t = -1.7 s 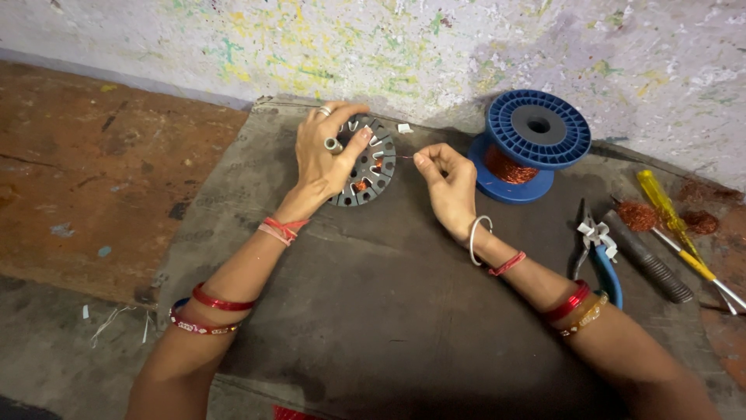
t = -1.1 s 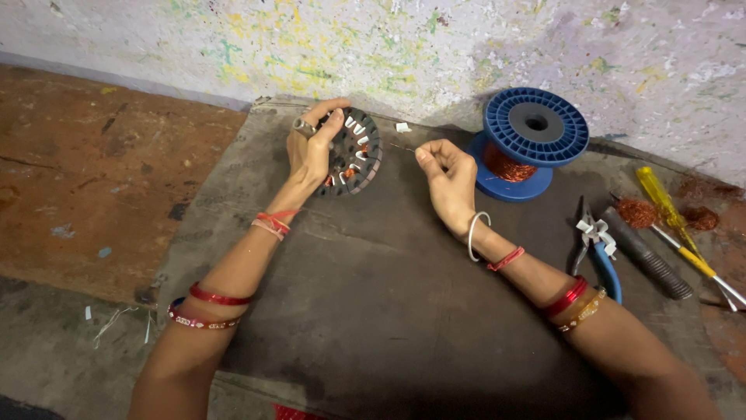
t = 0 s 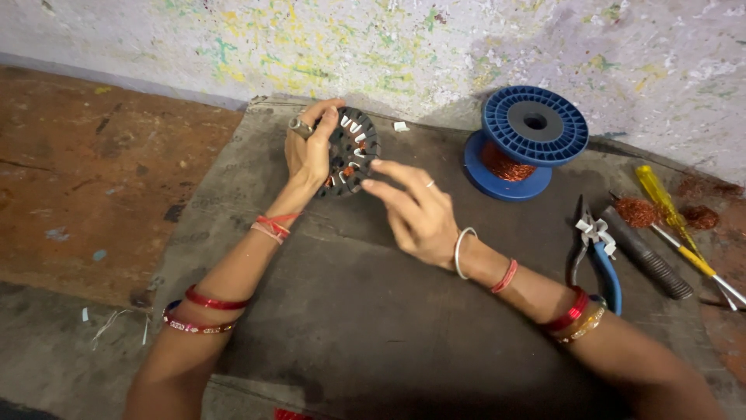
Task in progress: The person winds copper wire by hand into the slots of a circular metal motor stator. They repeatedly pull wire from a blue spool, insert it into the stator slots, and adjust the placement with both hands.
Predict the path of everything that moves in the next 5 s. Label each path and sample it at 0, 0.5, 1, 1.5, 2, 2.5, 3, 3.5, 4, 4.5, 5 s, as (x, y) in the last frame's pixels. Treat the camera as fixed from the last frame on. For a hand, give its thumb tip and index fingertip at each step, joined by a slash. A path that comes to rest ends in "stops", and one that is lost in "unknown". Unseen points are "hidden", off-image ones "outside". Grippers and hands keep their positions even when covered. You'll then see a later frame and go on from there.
thin copper wire strand: hidden hidden (400, 158) (403, 151) (401, 149) (396, 160) (391, 171) hidden hidden hidden hidden
left hand: (332, 109)/(340, 103) (340, 114)/(343, 107) (362, 130)/(358, 110) (335, 111)/(341, 105) (331, 113)/(342, 109) (340, 118)/(351, 113) (333, 110)/(345, 108) (337, 111)/(345, 108) (341, 112)/(348, 108) (336, 111)/(346, 108) (335, 113)/(344, 109)
right hand: (392, 200)/(366, 179) (395, 178)/(391, 145) (410, 158)/(407, 158) (415, 156)/(411, 160) (416, 155)/(413, 158) (414, 160)/(406, 152) (414, 175)/(404, 178) (425, 169)/(416, 175) (441, 162)/(432, 166) (431, 155)/(444, 122) (377, 247)/(348, 241)

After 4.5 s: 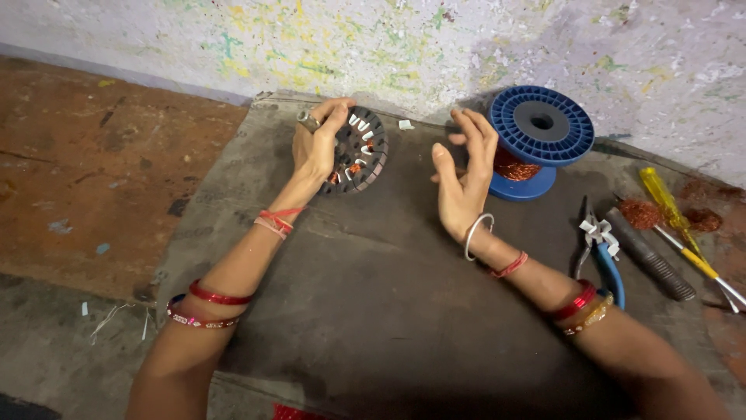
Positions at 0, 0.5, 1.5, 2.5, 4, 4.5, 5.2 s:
left hand: (342, 105)/(352, 103) (342, 107)/(350, 104) (370, 122)/(369, 106) (342, 107)/(348, 103) (341, 106)/(352, 103) (344, 107)/(353, 102) (352, 109)/(358, 102)
right hand: (438, 151)/(452, 118) (383, 243)/(354, 236) (413, 159)/(415, 157) (413, 171)/(405, 171) (433, 151)/(452, 114) (392, 217)/(350, 207) (402, 166)/(403, 160)

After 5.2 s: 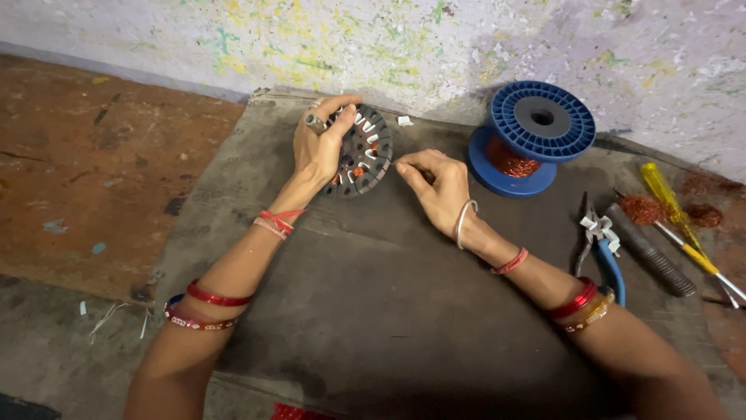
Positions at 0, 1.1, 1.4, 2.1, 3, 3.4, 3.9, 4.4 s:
round metal motor stator: (351, 149) (351, 149) (350, 151) (349, 148) (365, 160) stops
thin copper wire strand: (393, 162) (412, 145) (410, 145) (416, 143) hidden hidden hidden (472, 206)
left hand: (351, 108)/(357, 102) (348, 105)/(354, 101) (356, 114)/(359, 104) (340, 108)/(350, 104) (325, 90)/(295, 37) (436, 208)/(440, 185) (442, 244)/(452, 238) (423, 222)/(457, 212)
right hand: (402, 166)/(403, 160) (424, 148)/(420, 149) (428, 145)/(422, 146) (434, 144)/(428, 146) (384, 238)/(364, 229) (377, 264)/(356, 254) (378, 267)/(361, 254) (388, 275)/(365, 255)

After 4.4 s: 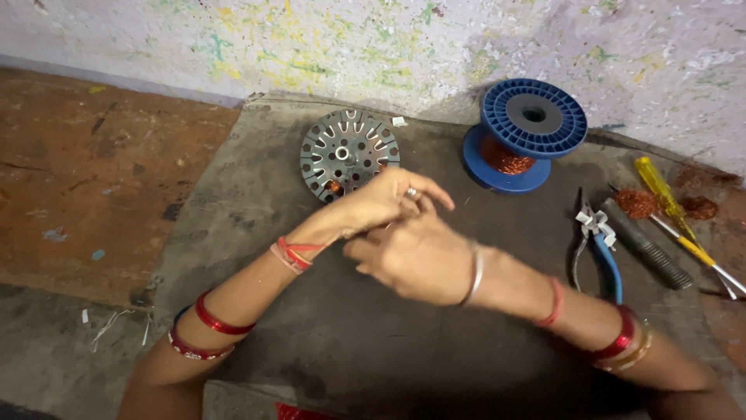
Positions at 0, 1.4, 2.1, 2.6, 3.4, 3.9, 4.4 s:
left hand: (415, 219)/(449, 208) (420, 287)/(426, 306) (400, 312)/(400, 336) (423, 253)/(463, 243) (432, 195)/(452, 202) (430, 207)/(451, 208) (434, 242)/(444, 259)
right hand: (381, 274)/(357, 254) (480, 128)/(528, 106) (496, 142)/(531, 106) (520, 125)/(526, 99) (418, 244)/(420, 242) (469, 172)/(460, 135) (513, 173)/(528, 113)

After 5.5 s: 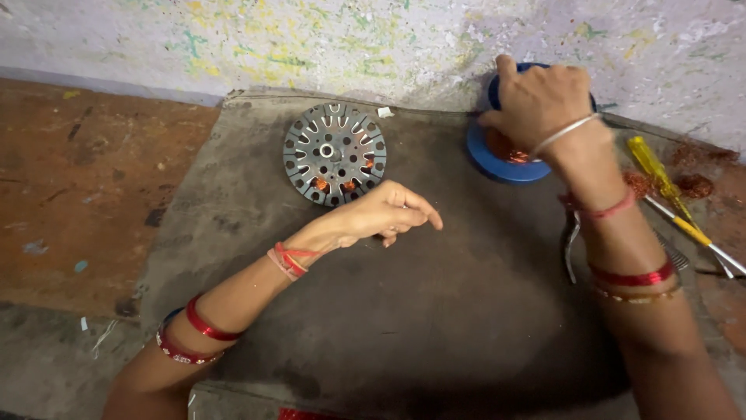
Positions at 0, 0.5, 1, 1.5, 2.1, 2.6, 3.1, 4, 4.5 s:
blue spool of copper wire: (528, 121) (528, 121) (518, 130) (508, 124) (504, 126) (506, 126) (508, 123) (498, 121) (488, 121)
thin copper wire strand: hidden (447, 199) (445, 198) (441, 195) (448, 194) (454, 192) (450, 195) (447, 172) (441, 168)
left hand: (423, 219)/(435, 231) (430, 209)/(435, 223) (429, 205)/(437, 218) (428, 204)/(439, 215) (426, 202)/(437, 211) (427, 204)/(435, 201) (429, 207)/(438, 199) (413, 197)/(440, 180) (409, 201)/(436, 179)
right hand: (483, 121)/(518, 69) (475, 100)/(520, 60) (485, 129)/(511, 83) (512, 154)/(507, 80) (520, 157)/(492, 87) (490, 154)/(486, 81) (459, 129)/(492, 70) (505, 156)/(486, 78) (497, 151)/(476, 84)

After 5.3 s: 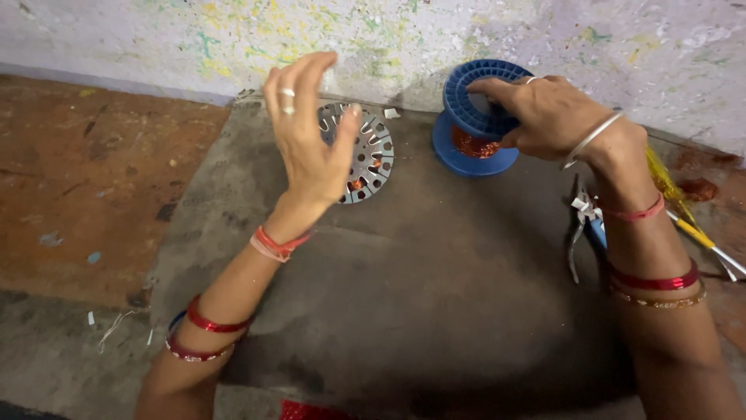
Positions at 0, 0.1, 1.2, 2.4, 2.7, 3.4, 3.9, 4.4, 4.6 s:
blue spool of copper wire: (485, 115) (486, 116) (473, 114) (538, 139) stops
thin copper wire strand: hidden hidden hidden hidden hidden (382, 156) (392, 146) (402, 137) hidden
left hand: (358, 110)/(333, 62) (347, 96)/(326, 66) (352, 118)/(340, 97) (360, 127)/(347, 100) (354, 122)/(340, 97) (356, 126)/(344, 100) (352, 123)/(341, 100) (348, 121)/(341, 100) (328, 105)/(327, 96)
right hand: (502, 143)/(478, 78) (473, 138)/(477, 68) (464, 147)/(460, 86) (470, 100)/(490, 68) (394, 159)/(380, 119) (390, 159)/(390, 155) (398, 157)/(398, 156) (418, 132)/(416, 140) (421, 131)/(418, 138)

